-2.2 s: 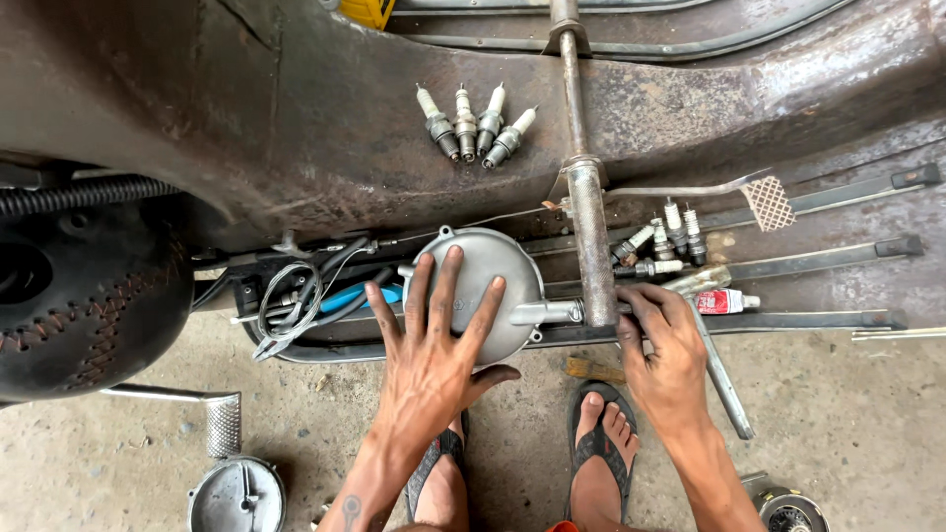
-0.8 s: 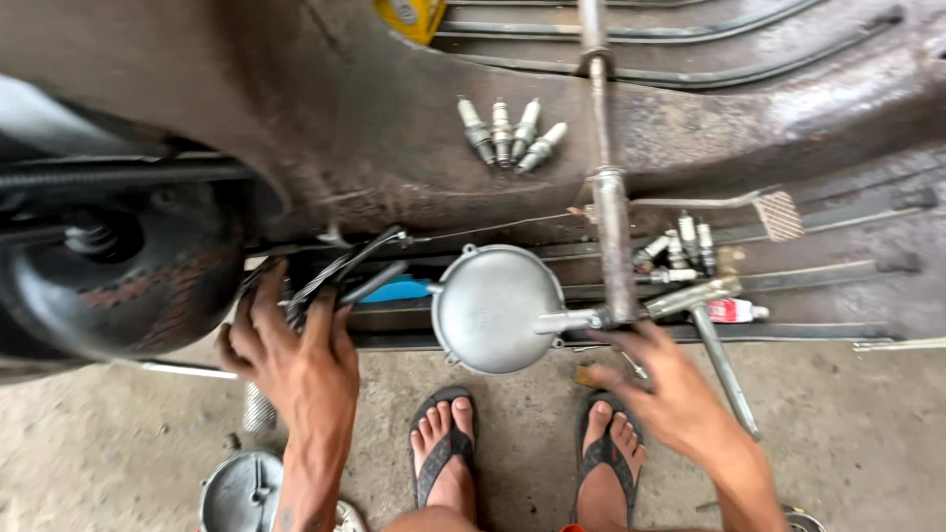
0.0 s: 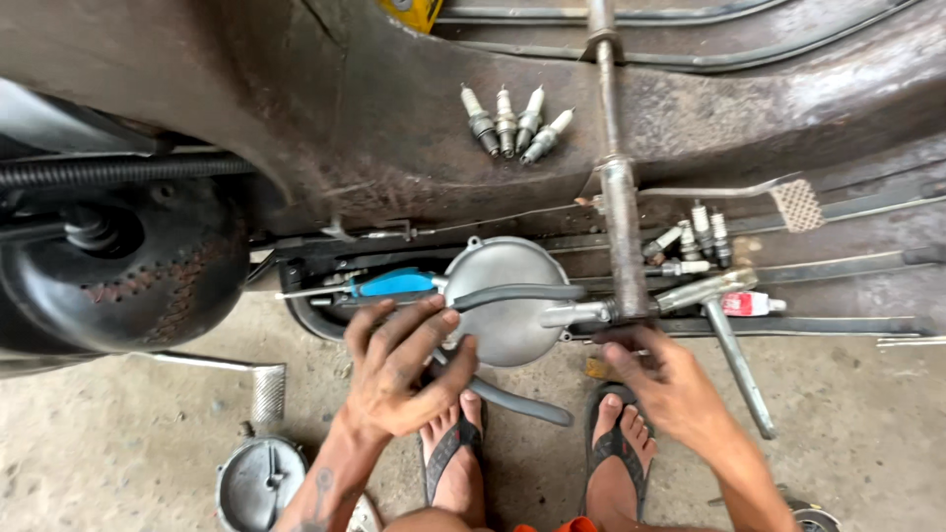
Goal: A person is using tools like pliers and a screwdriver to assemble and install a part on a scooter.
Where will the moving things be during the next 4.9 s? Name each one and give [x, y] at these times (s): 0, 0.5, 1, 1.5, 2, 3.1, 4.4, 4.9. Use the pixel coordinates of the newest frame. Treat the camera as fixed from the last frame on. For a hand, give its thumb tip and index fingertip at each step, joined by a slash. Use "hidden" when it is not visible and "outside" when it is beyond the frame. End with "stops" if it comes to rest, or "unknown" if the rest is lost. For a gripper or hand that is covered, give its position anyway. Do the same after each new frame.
round silver clutch cover with spring arm: [507, 300] [507, 300] [503, 291] [501, 286] [497, 282] stops
black-handled pliers: [461, 343] [600, 436] [641, 406] [624, 377] [620, 361] [620, 363] [630, 362] [642, 374]
coiled wire cable: [341, 330] [341, 355] stops
left hand: [459, 331]/[475, 348] [581, 471]/[614, 434] [572, 322]/[590, 289] [567, 314]/[596, 282] [570, 321]/[595, 284] [575, 298]/[590, 273] [595, 320]/[593, 264] [573, 298]/[584, 270]
right hand: [608, 349]/[595, 342] [636, 481]/[585, 423] [639, 463]/[596, 402] [619, 439]/[599, 374] [614, 417]/[594, 372] [615, 418]/[587, 376] [627, 408]/[619, 410] [646, 407]/[661, 406]

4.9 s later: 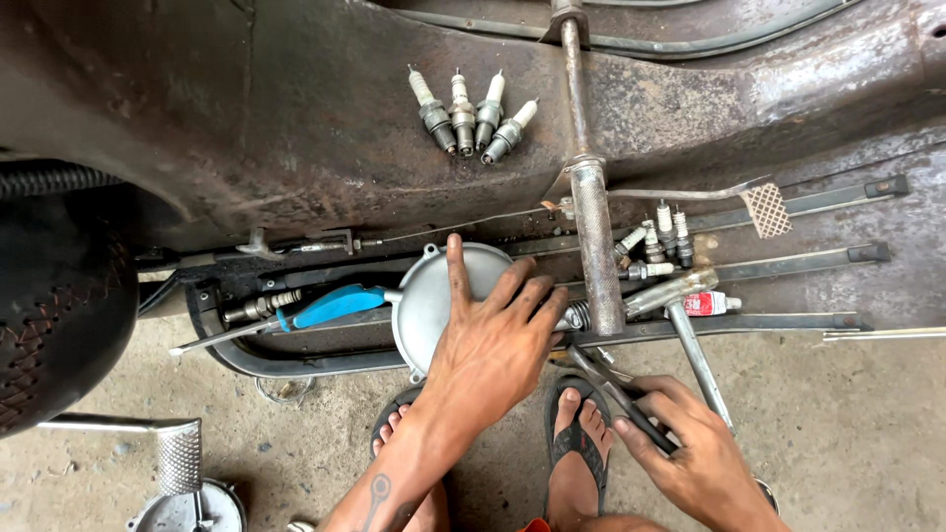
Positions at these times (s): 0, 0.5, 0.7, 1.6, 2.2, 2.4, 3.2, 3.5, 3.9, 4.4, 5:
round silver clutch cover with spring arm: [461, 309] [350, 343] [342, 343] [399, 299] [160, 412] [16, 449] [323, 253] [359, 203] [374, 203] [385, 212] [395, 216]
black-handled pliers: [618, 393] [638, 365] [561, 309] [549, 289] stops
blue-handled screwdriver: [328, 307] [328, 307] [328, 307] [328, 307] [328, 307] [328, 307] [596, 414] [608, 431] [607, 428] [613, 438] [596, 423]
left hand: [547, 322]/[557, 290] [459, 400]/[471, 373] [459, 416]/[466, 397] [361, 506]/[234, 241] [248, 511]/[232, 337] outside/[116, 359] [364, 377]/[394, 348] [297, 320]/[425, 237] [314, 284]/[427, 242] [335, 261]/[411, 239] [433, 272]/[422, 243]
right hand: [621, 426]/[634, 422] [635, 391]/[650, 377] [559, 354]/[578, 317] [503, 469]/[501, 439] [495, 399]/[491, 374] [390, 365]/[378, 311] [585, 441]/[561, 379] [595, 454]/[564, 384] [590, 445]/[562, 372] [601, 454]/[569, 386] [581, 449]/[550, 378]

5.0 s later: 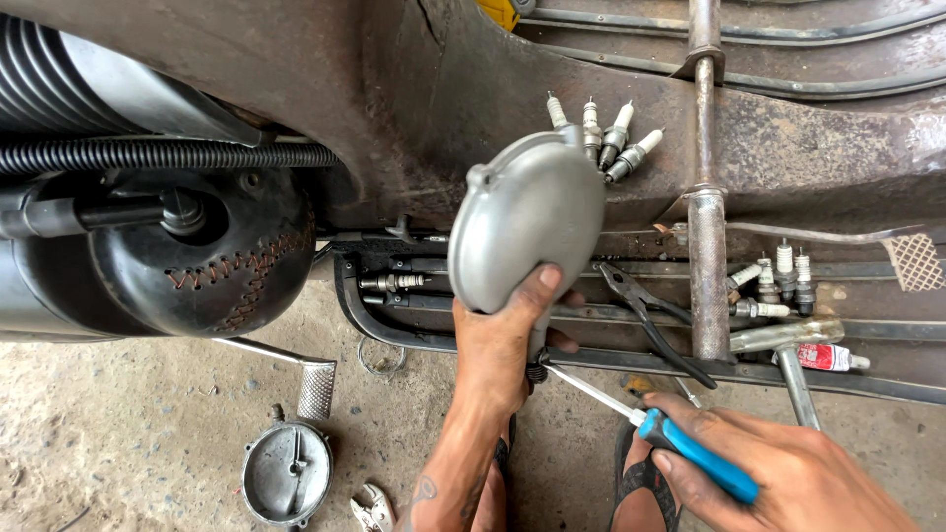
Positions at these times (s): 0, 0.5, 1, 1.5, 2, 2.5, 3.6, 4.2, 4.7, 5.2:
round silver clutch cover with spring arm: [526, 222] [518, 246] [516, 254] [519, 255] [519, 254] [512, 256] [515, 257] [541, 269] [514, 264] [493, 249]
blue-handled screwdriver: [686, 448] [642, 420] [648, 433] [632, 432] [634, 423] [667, 429] [664, 438] [631, 414] [629, 409] [607, 405]
left hand: [556, 272]/[542, 249] [545, 284]/[530, 273] [451, 309]/[514, 260] [529, 312]/[513, 295] [530, 310]/[506, 295] [519, 308]/[498, 290] [515, 357]/[474, 288] [522, 370]/[505, 322] [503, 331]/[492, 314] [461, 302]/[465, 291]
right hand: [668, 469]/[644, 395] [629, 447]/[615, 399] [626, 447]/[611, 394] [620, 448]/[602, 394] [609, 441]/[599, 407] [605, 446]/[630, 451] [603, 419]/[638, 458] [606, 416]/[621, 449] [606, 428]/[592, 388] [583, 420]/[571, 390]

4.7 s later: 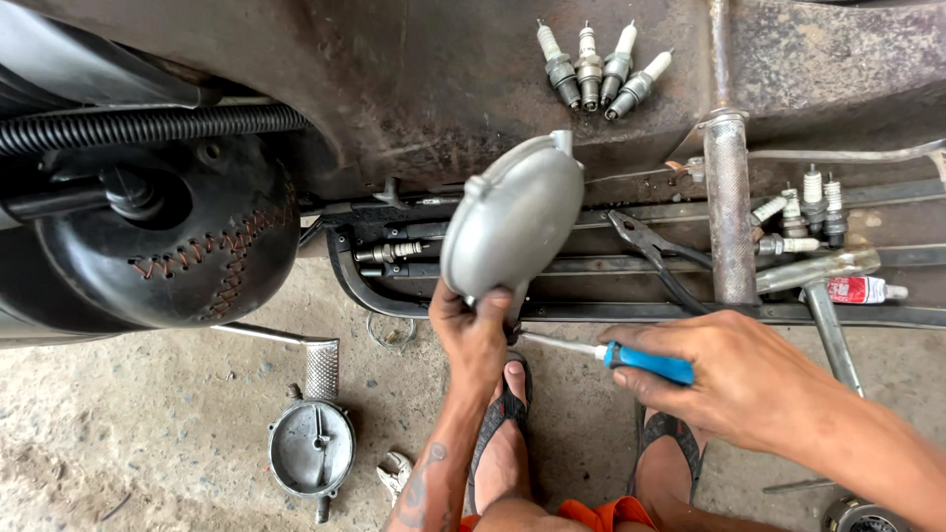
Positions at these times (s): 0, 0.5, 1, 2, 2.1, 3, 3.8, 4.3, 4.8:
round silver clutch cover with spring arm: [513, 219] [488, 204] [498, 215] [488, 208] [487, 207] [493, 205] [507, 210] [545, 210] [504, 197]
blue-handled screwdriver: [645, 362] [625, 360] [633, 380] [642, 394] [642, 392] [653, 375] [641, 347] [607, 341] [671, 339]
left hand: [506, 290]/[494, 274] [458, 264]/[463, 252] [491, 278]/[479, 264] [466, 272]/[464, 257] [463, 270]/[465, 256] [468, 265]/[477, 256] [436, 268]/[481, 249] [463, 253]/[515, 243] [417, 251]/[472, 240]
right hand: [621, 382]/[605, 342] [597, 375]/[583, 345] [601, 382]/[610, 413] [618, 411]/[603, 399] [622, 410]/[617, 403] [631, 396]/[649, 391] [613, 352]/[631, 334] [553, 366]/[599, 337] [640, 343]/[644, 307]

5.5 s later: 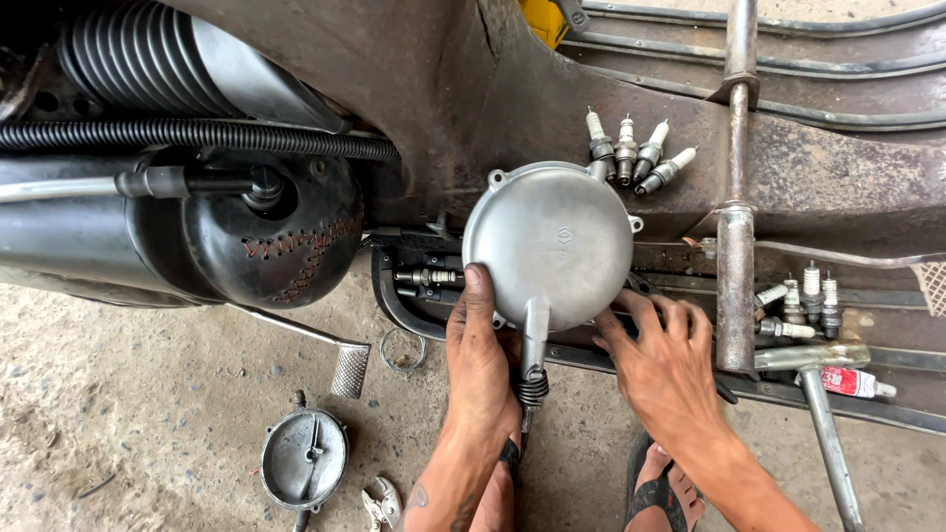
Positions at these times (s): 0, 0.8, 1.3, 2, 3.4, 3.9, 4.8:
round silver clutch cover with spring arm: [548, 247] [552, 246] [532, 252] [470, 317] [486, 303] [476, 297] [481, 310]
black-handled pliers: [643, 290] [643, 290] [643, 290] [643, 290] [648, 435] [699, 419] [627, 382]
blue-handled screwdriver: [641, 364] [609, 333] [642, 303] stops
left hand: [470, 272]/[510, 268] [494, 279]/[516, 264] [560, 355]/[537, 290] [531, 369]/[572, 347] [541, 351]/[577, 326] [524, 360]/[541, 299] [541, 342]/[541, 295]
right hand: [608, 341]/[598, 305] [609, 344]/[617, 311] [615, 392]/[601, 359] [676, 368]/[697, 390] [666, 497]/[641, 453] [686, 493]/[630, 437] [631, 437]/[602, 407]

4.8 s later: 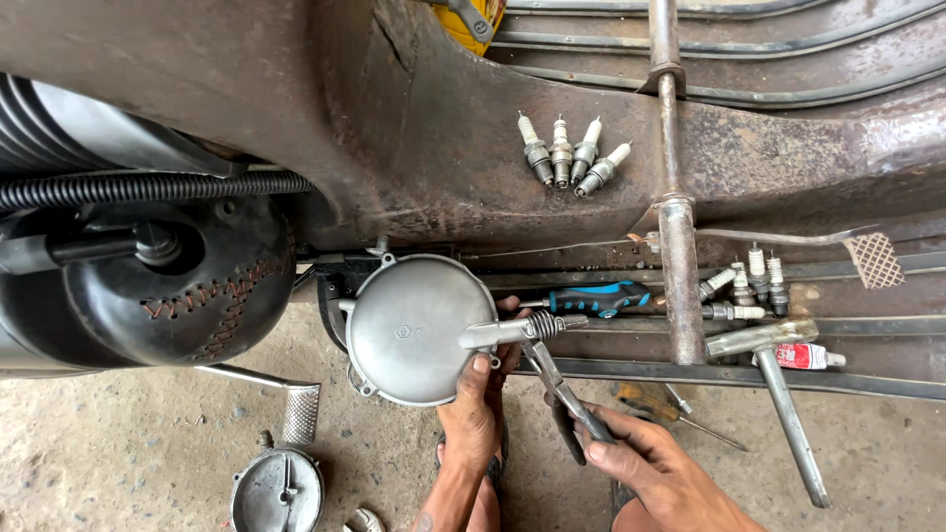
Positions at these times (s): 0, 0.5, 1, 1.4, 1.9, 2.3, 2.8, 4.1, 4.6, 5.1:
round silver clutch cover with spring arm: [423, 330] [415, 331] [414, 333] [417, 336] [416, 338] [412, 335] [407, 334] [392, 327] stops
black-handled pliers: [562, 396] [556, 387] [556, 384] [545, 383] [547, 385] [563, 375] [538, 303] [523, 384] [518, 384] [527, 385]
left hand: [484, 357]/[486, 306] [478, 358]/[483, 303] [479, 359]/[480, 304] [485, 354]/[482, 313] [481, 349]/[475, 310] [464, 352]/[508, 360] [445, 351]/[508, 405] [481, 342]/[490, 300] [488, 339]/[487, 299] [475, 338]/[486, 300]
right hand: [589, 440]/[561, 411] [588, 430]/[570, 404] [582, 431]/[583, 389] [569, 408]/[566, 390] [580, 458]/[574, 449] [602, 437]/[589, 436] [542, 337]/[543, 306] [551, 437]/[521, 404] [535, 442]/[526, 423] [553, 453]/[533, 424]

